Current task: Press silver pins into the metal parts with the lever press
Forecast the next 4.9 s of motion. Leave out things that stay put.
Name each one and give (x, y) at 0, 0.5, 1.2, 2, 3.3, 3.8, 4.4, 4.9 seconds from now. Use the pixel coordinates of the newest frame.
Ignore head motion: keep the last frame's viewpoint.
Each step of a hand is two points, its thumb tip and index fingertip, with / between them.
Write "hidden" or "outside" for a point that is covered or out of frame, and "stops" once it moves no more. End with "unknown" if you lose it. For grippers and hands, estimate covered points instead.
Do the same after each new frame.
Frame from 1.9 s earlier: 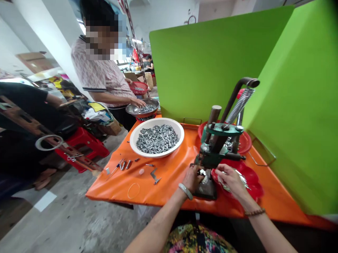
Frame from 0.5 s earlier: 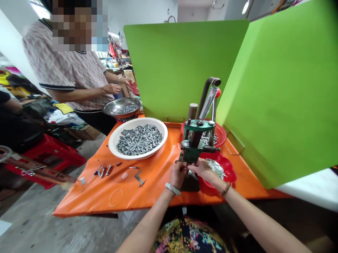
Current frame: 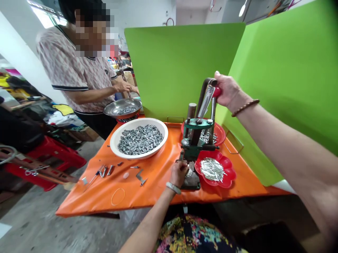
press lever with red knob: (214, 111) (219, 153) (212, 179) (235, 137) (214, 113) stops
small metal part: hidden hidden hidden hidden hidden (176, 164) (187, 171) (188, 168)
left hand: (188, 167)/(187, 168) (187, 168)/(187, 167) (189, 171)/(186, 164) (188, 173)/(187, 164) (145, 148)/(147, 146) (176, 165)/(175, 164) (190, 173)/(186, 165) (189, 172)/(185, 166)
right hand: (219, 69)/(213, 79) (209, 159)/(229, 201) (190, 205)/(193, 207) (263, 108)/(250, 99) (209, 140)/(209, 135) (195, 171)/(195, 170) (190, 176)/(188, 170) (190, 172)/(192, 171)

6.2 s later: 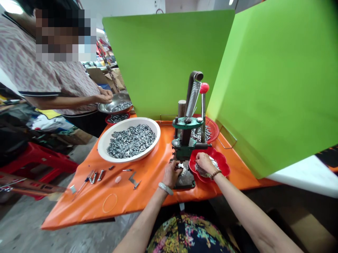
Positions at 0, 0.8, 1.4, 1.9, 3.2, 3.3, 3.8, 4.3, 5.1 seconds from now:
press lever with red knob: (204, 110) (204, 110) (204, 110) (204, 110) (207, 182) (206, 181) (202, 172) (225, 136) (204, 109)
small metal part: (180, 166) (178, 166) (176, 166) hidden (174, 164) (174, 163) (176, 170) (174, 171) (179, 166)
left hand: (181, 170)/(180, 164) (180, 171)/(181, 165) (180, 169)/(180, 163) (181, 167)/(181, 168) (183, 170)/(180, 164) (183, 170)/(180, 164) (183, 171)/(180, 163) (145, 145)/(145, 146) (157, 152)/(156, 152)
right hand: (198, 161)/(196, 161) (183, 162)/(184, 162) (181, 163)/(180, 165) (203, 104)/(200, 109) (187, 217)/(189, 221) (186, 213)/(188, 216) (184, 194)/(183, 196) (218, 166)/(209, 162) (178, 169)/(181, 168)

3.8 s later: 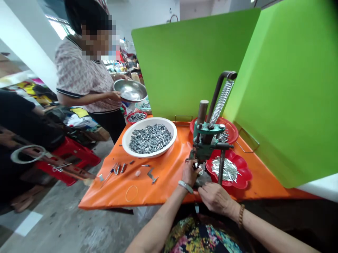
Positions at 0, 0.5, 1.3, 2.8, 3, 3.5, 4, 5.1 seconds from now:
press lever with red knob: (221, 172) (253, 133) (226, 108) stops
small metal part: hidden hidden (175, 145) (196, 163) (197, 165) (197, 165) (197, 164) hidden
left hand: (200, 170)/(197, 162) (164, 142)/(163, 142) (176, 148)/(175, 148) (194, 168)/(196, 162) (196, 168)/(197, 162) (197, 168)/(197, 163) (197, 169)/(197, 163) (199, 165)/(198, 166)
right hand: (202, 192)/(201, 194) (248, 162)/(237, 158) (196, 167)/(198, 167) (199, 165)/(198, 166) (212, 162)/(210, 164) (213, 163)/(214, 165) unknown

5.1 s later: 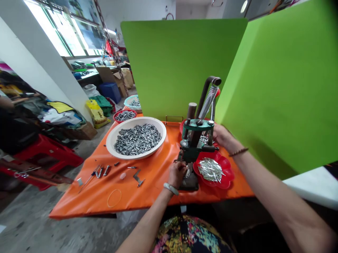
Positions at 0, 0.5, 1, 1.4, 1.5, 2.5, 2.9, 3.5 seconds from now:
press lever with red knob: (214, 112) (234, 126) (220, 178) (211, 181) (208, 174) (218, 112) (213, 114) (213, 114)
left hand: (186, 168)/(186, 168) (186, 168)/(185, 168) (186, 171)/(184, 164) (187, 172)/(184, 165) (187, 171)/(184, 166) (121, 131)/(121, 132) unknown
right hand: (206, 127)/(203, 129) (264, 72)/(232, 112) (208, 229)/(215, 240) (193, 215)/(188, 211) (190, 202)/(186, 199) (231, 82)/(226, 73) (207, 151)/(206, 149) (186, 169)/(185, 168)

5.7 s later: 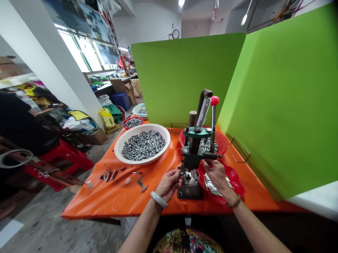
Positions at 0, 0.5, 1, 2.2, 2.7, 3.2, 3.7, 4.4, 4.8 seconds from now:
small metal part: (180, 172) (187, 178) (187, 175) (188, 174) (188, 174) (189, 174) (188, 173) hidden hidden
left hand: (181, 172)/(182, 174) (185, 179)/(185, 180) (187, 180)/(183, 177) (189, 178)/(189, 172) (189, 178)/(189, 172) (188, 178)/(188, 172) (188, 178)/(188, 171) (189, 175)/(189, 174) (189, 175)/(189, 175)

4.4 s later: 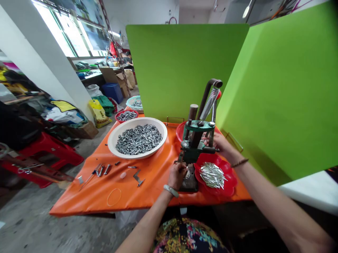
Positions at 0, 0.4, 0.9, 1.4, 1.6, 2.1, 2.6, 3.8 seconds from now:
press lever with red knob: (215, 114) (218, 115) (217, 159) (216, 184) (210, 177) (210, 180) (221, 114) (213, 115)
left hand: (186, 169)/(186, 169) (186, 169)/(185, 169) (186, 169)/(185, 167) (187, 172)/(184, 166) (187, 173)/(184, 167) (174, 163)/(174, 160) (141, 145)/(141, 145) (146, 142)/(145, 140)
right hand: (207, 135)/(203, 137) (232, 70)/(214, 90) (217, 199)/(222, 209) (196, 227)/(201, 235) (190, 204)/(186, 205) (189, 212)/(191, 220) (232, 87)/(228, 80) unknown

